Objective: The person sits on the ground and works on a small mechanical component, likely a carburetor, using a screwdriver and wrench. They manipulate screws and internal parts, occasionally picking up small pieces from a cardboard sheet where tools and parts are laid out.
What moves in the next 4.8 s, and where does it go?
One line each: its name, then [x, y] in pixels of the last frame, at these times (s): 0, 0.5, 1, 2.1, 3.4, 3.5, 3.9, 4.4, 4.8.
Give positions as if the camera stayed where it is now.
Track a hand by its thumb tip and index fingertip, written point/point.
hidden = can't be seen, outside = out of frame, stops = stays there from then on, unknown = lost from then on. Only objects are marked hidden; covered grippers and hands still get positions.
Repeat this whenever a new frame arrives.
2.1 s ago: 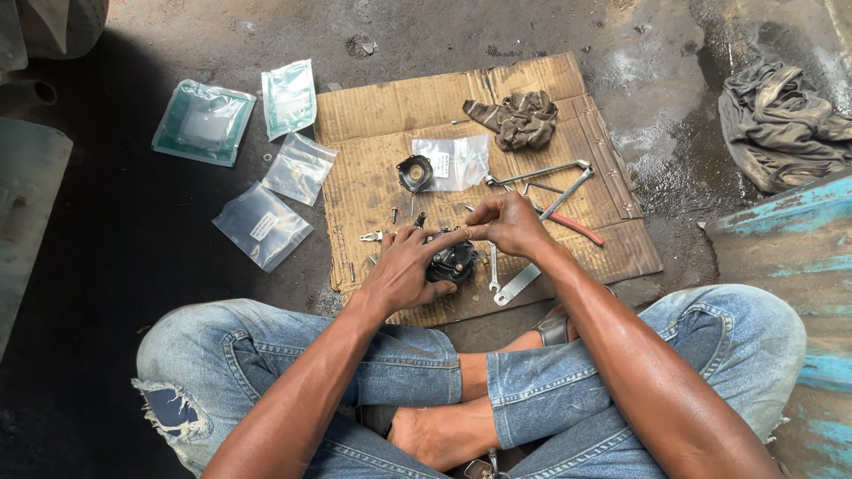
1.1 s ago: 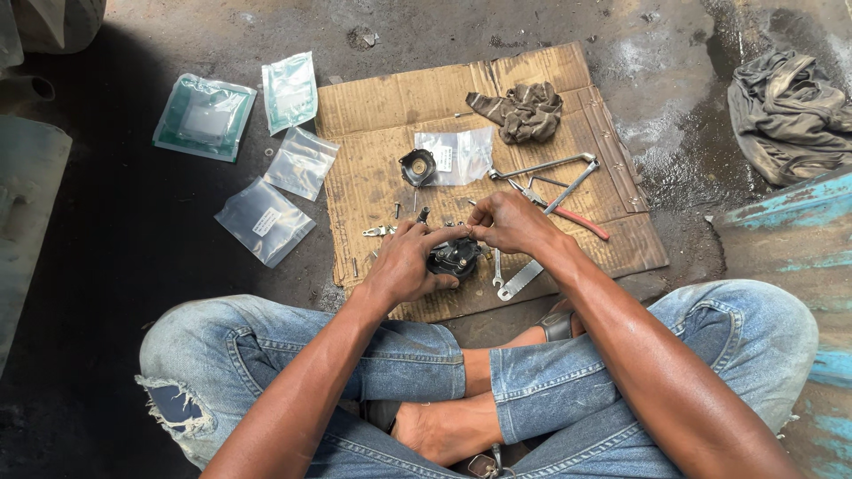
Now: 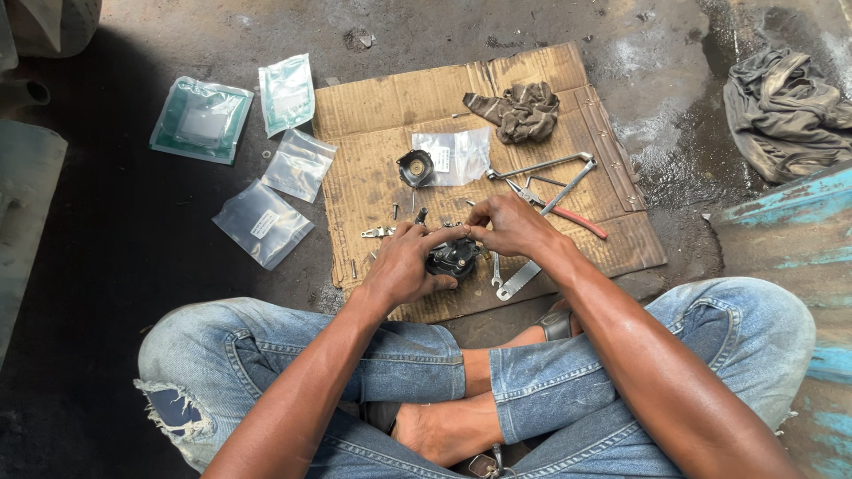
right hand: [471, 232]/[473, 225] [487, 224]/[481, 215] [478, 246]/[475, 232] [479, 248]/[488, 248] [472, 234]/[498, 251] [474, 237]/[492, 244] [475, 236]/[490, 245] [476, 233]/[500, 255] [481, 239]/[494, 246]

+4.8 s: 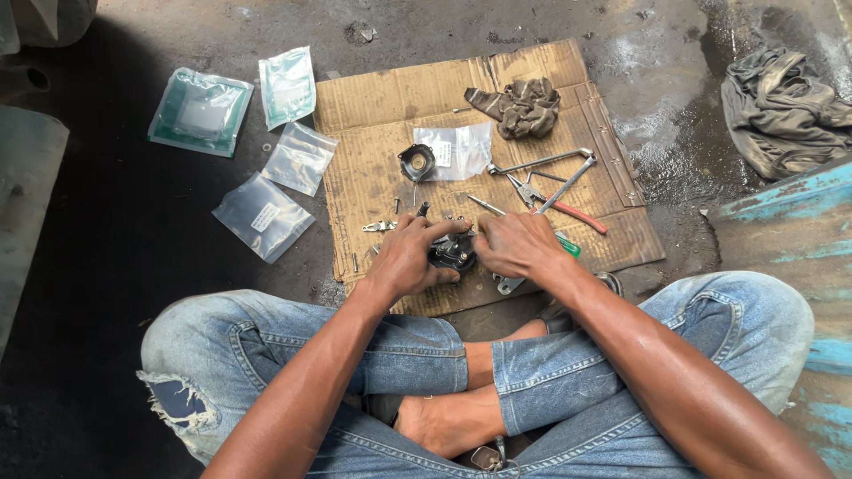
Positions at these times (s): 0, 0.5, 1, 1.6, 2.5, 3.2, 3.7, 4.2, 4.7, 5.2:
L-shaped steel socket wrench: [541, 161] [541, 161] [541, 161] [541, 161] [541, 161] [541, 161] [541, 161] [553, 160] [558, 157] [539, 161]
right hand: [481, 235]/[493, 242] [475, 234]/[495, 247] [475, 237]/[492, 245] [473, 235]/[498, 249] [475, 236]/[496, 252] [473, 238]/[491, 242] [492, 172]/[496, 156] [485, 162]/[502, 167] [492, 180]/[490, 159] [480, 180]/[487, 179]

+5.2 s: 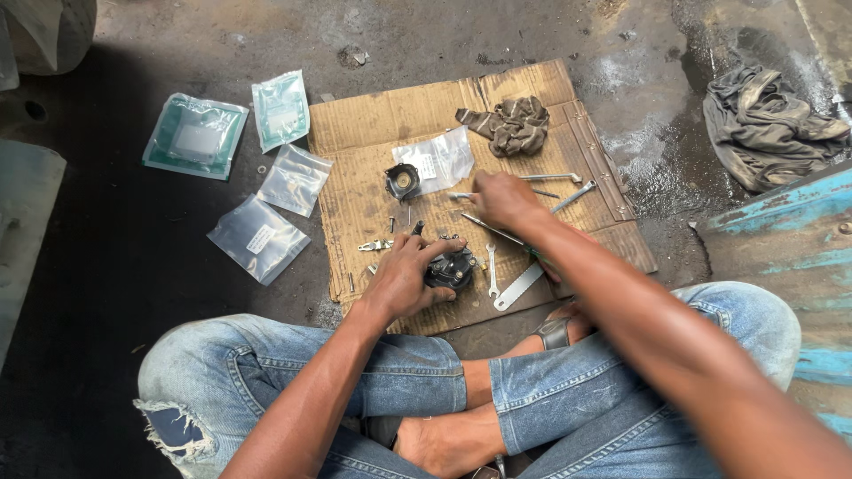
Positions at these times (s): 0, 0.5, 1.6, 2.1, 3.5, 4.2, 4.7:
small dark tubular socket: [461, 196] [476, 254] [476, 254] [476, 256] hidden hidden hidden
left hand: [452, 302]/[461, 244] [449, 301]/[458, 243] [450, 301]/[457, 244] [453, 301]/[460, 243] [429, 260]/[409, 248] stops
right hand: [473, 196]/[480, 195] [485, 244]/[483, 239] [480, 244]/[490, 233] [475, 231]/[502, 244] [428, 226]/[441, 219] [428, 234]/[445, 228] [428, 231]/[441, 227]

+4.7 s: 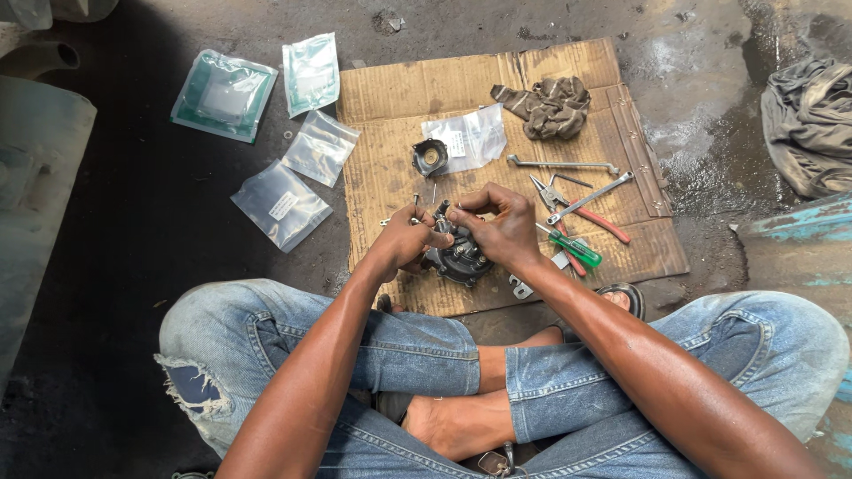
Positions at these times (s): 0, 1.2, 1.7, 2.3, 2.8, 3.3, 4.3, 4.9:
left hand: [450, 240]/[431, 226] [447, 239]/[425, 227] [450, 240]/[426, 228] [449, 238]/[427, 227] [449, 239]/[427, 228] [445, 242]/[432, 230] [461, 229]/[462, 223] [480, 214]/[476, 201]
right hand: [451, 212]/[465, 209] [453, 217]/[471, 210] [453, 215]/[467, 210] [451, 212]/[466, 212] [457, 210]/[475, 200] [458, 211]/[482, 207] [460, 220]/[479, 213] [482, 195]/[497, 196]

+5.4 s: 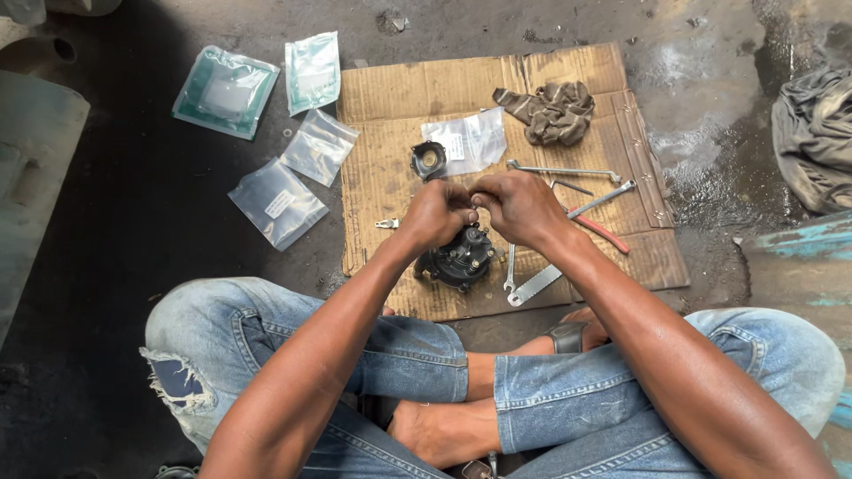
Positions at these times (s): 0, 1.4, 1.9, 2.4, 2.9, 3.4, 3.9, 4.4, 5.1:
left hand: [472, 216]/[472, 203] [457, 192]/[468, 178] [466, 193]/[462, 185] [465, 191]/[473, 181] [466, 192]/[471, 174] [455, 209]/[458, 203] [452, 212]/[461, 208] [450, 216]/[466, 211] [459, 213]/[459, 204]
right hand: [476, 197]/[473, 191] [479, 208]/[486, 201] [482, 215]/[486, 203] [481, 214]/[488, 200] [482, 183]/[476, 166] [448, 196]/[483, 201] [450, 201]/[480, 201] [448, 195]/[481, 198] [450, 191]/[475, 199]

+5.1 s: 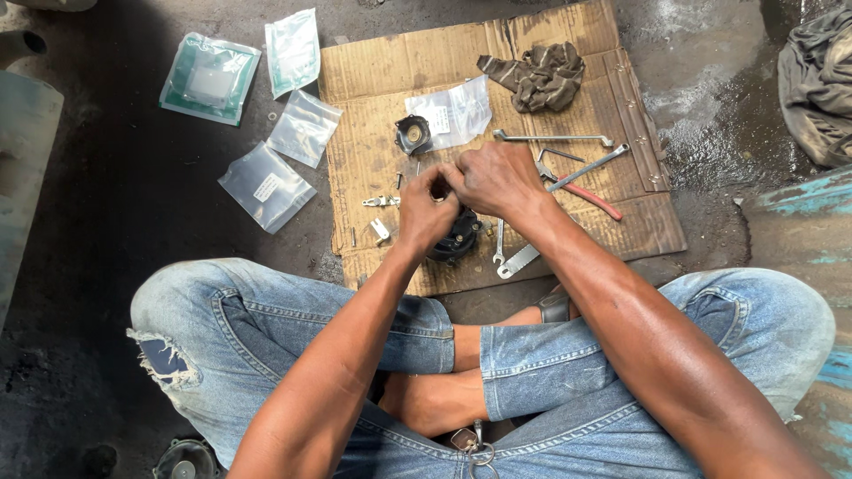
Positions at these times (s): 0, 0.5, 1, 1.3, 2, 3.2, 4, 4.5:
left hand: [452, 188]/[453, 180] [454, 186]/[458, 184] [452, 189]/[455, 179] [451, 187]/[458, 183] [457, 186]/[459, 191] [463, 225]/[463, 191] [478, 230]/[474, 224] [480, 234]/[478, 221]
right hand: [440, 166]/[468, 174] [446, 171]/[468, 168] [448, 173]/[466, 176] [446, 173]/[472, 171] [450, 171]/[472, 183] [473, 176]/[491, 186] [470, 223]/[500, 209] [471, 221]/[479, 208]

